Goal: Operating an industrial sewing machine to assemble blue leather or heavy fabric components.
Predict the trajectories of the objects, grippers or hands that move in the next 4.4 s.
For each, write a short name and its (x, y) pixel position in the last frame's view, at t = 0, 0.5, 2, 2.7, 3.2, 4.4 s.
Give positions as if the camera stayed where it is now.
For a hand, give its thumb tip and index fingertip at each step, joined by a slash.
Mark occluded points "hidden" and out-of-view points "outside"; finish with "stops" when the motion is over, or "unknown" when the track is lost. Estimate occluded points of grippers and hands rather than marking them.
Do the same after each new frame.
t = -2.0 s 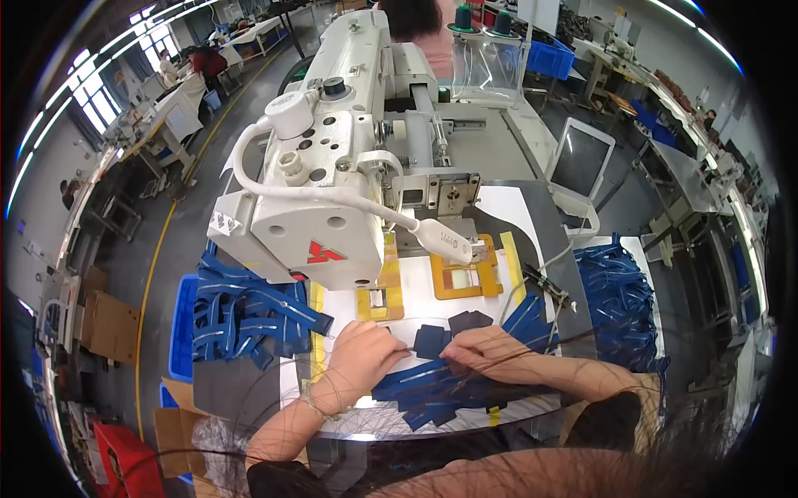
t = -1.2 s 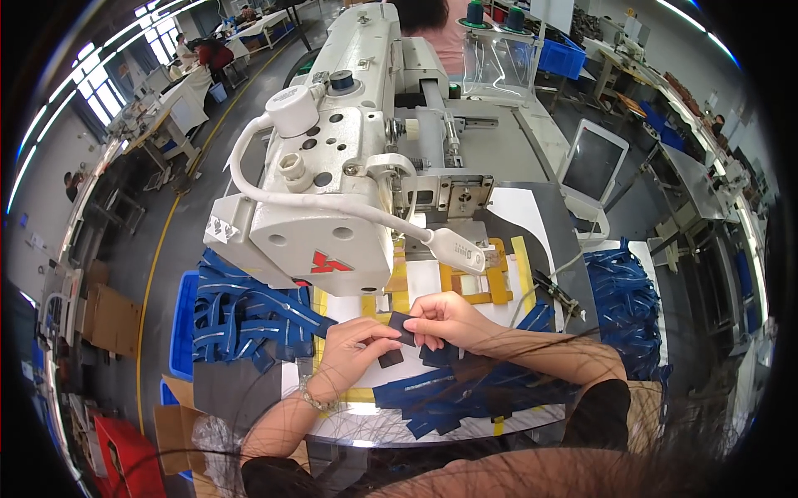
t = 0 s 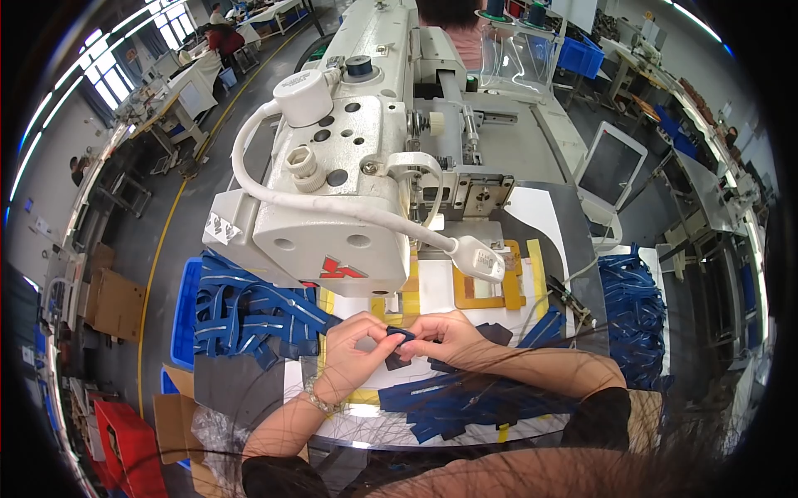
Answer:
small dark blue fabric tab: (400, 334) (401, 336) (405, 368) (402, 339) (405, 339) (394, 302)
left hand: (398, 338)/(388, 341) (400, 345)/(386, 350) (406, 374)/(388, 376) (403, 354)/(405, 355) (400, 345)/(400, 352) (398, 357)/(387, 329)
right hand: (408, 350)/(405, 349) (410, 349)/(407, 349) (413, 377)/(422, 369) (409, 349)/(419, 357) (409, 353)/(422, 357) (394, 297)/(406, 310)

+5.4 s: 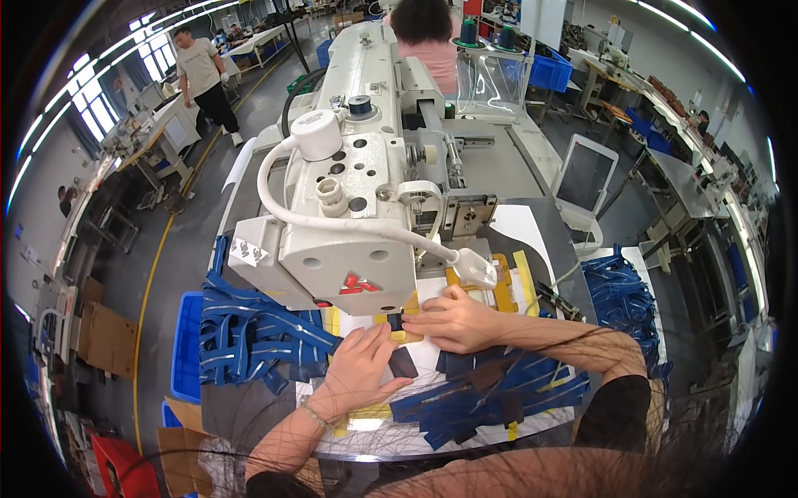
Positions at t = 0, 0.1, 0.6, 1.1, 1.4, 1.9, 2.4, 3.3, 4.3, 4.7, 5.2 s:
blue zipper strip: hidden hidden hidden hidden hidden (462, 399) (444, 355) (443, 320) (442, 327) hidden hidden
left hand: (409, 381)/(392, 342) (408, 382)/(391, 342) (404, 381)/(386, 339) (412, 397)/(407, 377) (433, 446)/(444, 418) (432, 418)/(429, 411) (383, 356)/(388, 339) (411, 363)/(392, 331) (430, 390)/(421, 356) stops
right hand: (435, 341)/(411, 327) (437, 340)/(411, 327) (434, 340)/(413, 327) (428, 347)/(411, 331) (430, 345)/(414, 326) (484, 422)/(477, 399) (488, 367)/(474, 363) (494, 318)/(475, 304) (461, 333)/(438, 331) (460, 330)/(438, 323) (463, 334)/(444, 324)

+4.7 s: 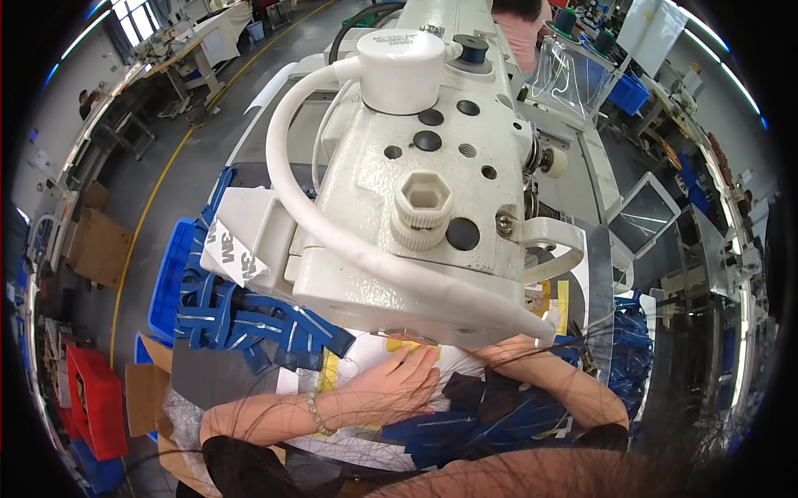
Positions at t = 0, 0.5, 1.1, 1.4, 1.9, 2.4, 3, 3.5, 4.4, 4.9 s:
left hand: (430, 411)/(432, 371) (428, 413)/(432, 373) (433, 412)/(437, 366) (429, 408)/(435, 368) (428, 416)/(436, 373) (429, 418)/(436, 374) (425, 417)/(427, 372) (384, 372)/(394, 356) (390, 353)/(396, 342) (390, 357)/(399, 339)
right hand: (477, 347)/(456, 334) (478, 353)/(462, 338) (477, 353)/(466, 336) (476, 354)/(463, 336) (478, 354)/(463, 335) (476, 352)/(463, 334) (469, 356)/(450, 338) (456, 367)/(444, 341) (452, 357)/(446, 343) (443, 332)/(425, 327)

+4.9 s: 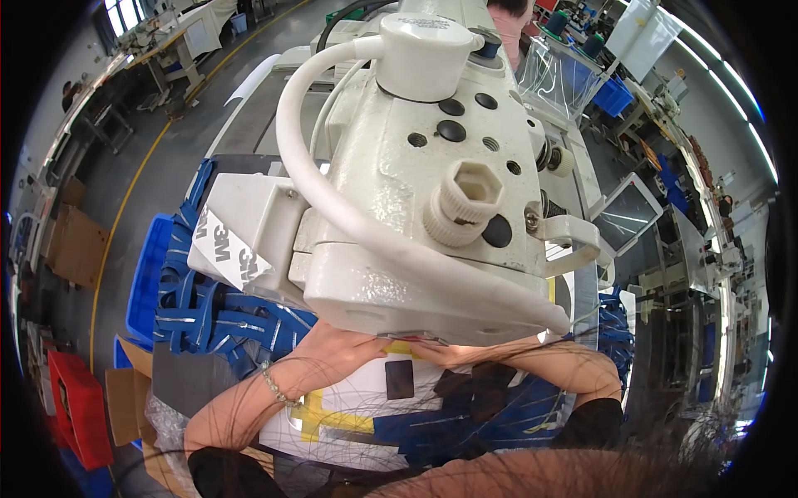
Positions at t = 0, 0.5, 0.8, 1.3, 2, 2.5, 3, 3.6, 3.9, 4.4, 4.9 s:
blue zipper strip: hidden hidden hidden hidden hidden hidden hidden (534, 337) (522, 335) (537, 329) (538, 318)
left hand: (380, 356)/(389, 337) (377, 353)/(388, 343) (379, 350)/(390, 342) (378, 350)/(397, 339) (375, 353)/(399, 339) (381, 357)/(385, 334) (373, 349)/(383, 335) (374, 345)/(387, 325) (374, 344)/(387, 322) (369, 333)/(371, 302) (369, 311)/(370, 283)
right hand: (434, 329)/(416, 324) (461, 342)/(438, 326) (462, 344)/(449, 330) (460, 350)/(447, 332) (448, 335)/(423, 321) (434, 358)/(423, 338) (436, 352)/(428, 336) (445, 347)/(426, 334) (443, 348)/(426, 336) (425, 339)/(417, 325) (437, 329)/(423, 321)

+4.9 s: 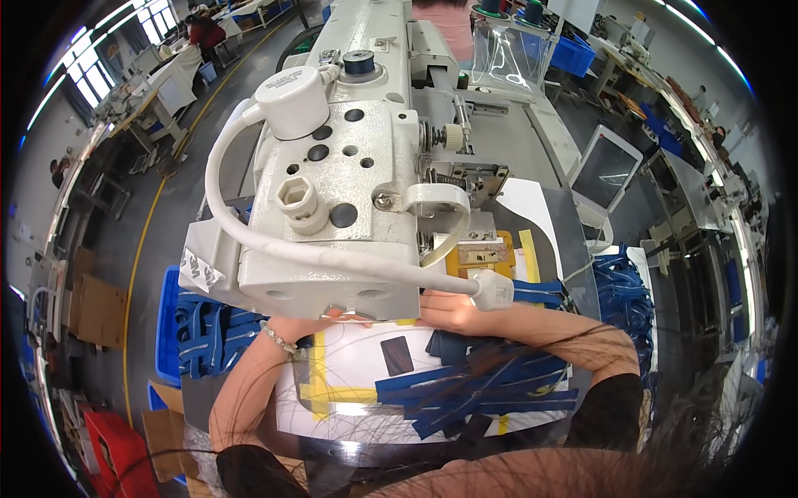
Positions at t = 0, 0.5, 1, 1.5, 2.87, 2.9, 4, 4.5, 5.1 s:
small dark blue fabric tab: hidden hidden hidden (395, 327) (452, 333) (453, 333) (436, 328) (391, 381) (394, 363)
blue zipper strip: (524, 291) (523, 292) (515, 307) (515, 317) (478, 337) (479, 337) (482, 349) (442, 404) (433, 396)
left hand: (361, 315)/(358, 290) (364, 320)/(365, 298) (369, 355)/(363, 326) (381, 353)/(365, 322) (396, 350)/(391, 340) (396, 349)/(389, 338) (404, 340)/(406, 320) (382, 368)/(385, 336) (374, 375)/(368, 371)
right hand: (426, 320)/(411, 315) (422, 321)/(412, 313) (440, 317)/(429, 297) (432, 321)/(413, 304) (476, 350)/(460, 344) (477, 350)/(461, 343) (462, 347)/(451, 333) (433, 421)/(403, 397) (442, 411)/(413, 372)

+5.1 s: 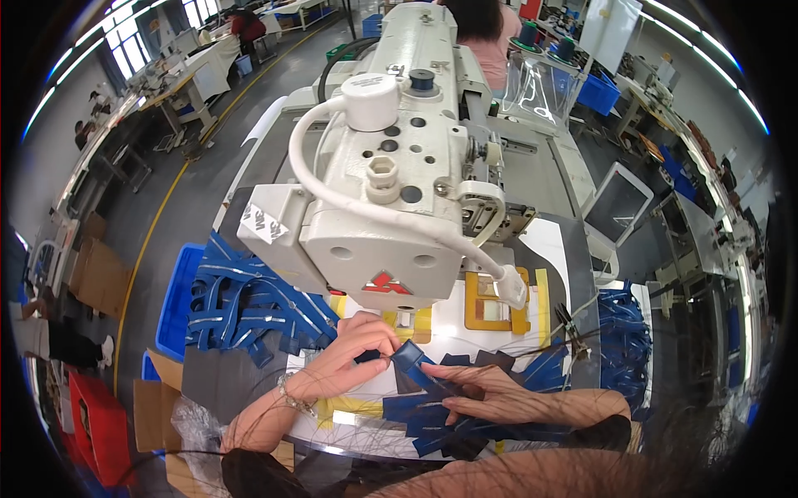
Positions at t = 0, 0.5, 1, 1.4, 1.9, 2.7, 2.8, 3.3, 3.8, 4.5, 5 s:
blue zipper strip: (443, 388) (435, 392) (443, 384) (415, 400) (440, 409) (455, 406) stops
small dark blue fabric tab: hidden hidden hidden hidden (458, 368) (460, 368) (464, 365) (453, 380) (434, 381) (426, 360) (426, 358)
small dark blue fabric tab: hidden hidden hidden hidden (490, 362) (445, 358) (455, 337) stops
left hand: (388, 365)/(382, 361) (389, 356)/(388, 350) (402, 366)/(420, 344) (403, 364)/(435, 342) (356, 443)/(353, 415) (388, 375)/(393, 361) (408, 386)/(414, 370) (422, 398)/(430, 389) (410, 403)/(423, 390) (421, 365)/(412, 367) (423, 364)/(408, 367)
right hand: (447, 407)/(424, 367) (448, 420)/(423, 371) (448, 422)/(421, 373) (457, 406)/(429, 366) (502, 365)/(489, 354) (458, 376)/(465, 353) (462, 377)/(468, 360) (457, 393)/(460, 381) (443, 373)/(441, 373) (433, 374)/(427, 359) (431, 371)/(428, 362)

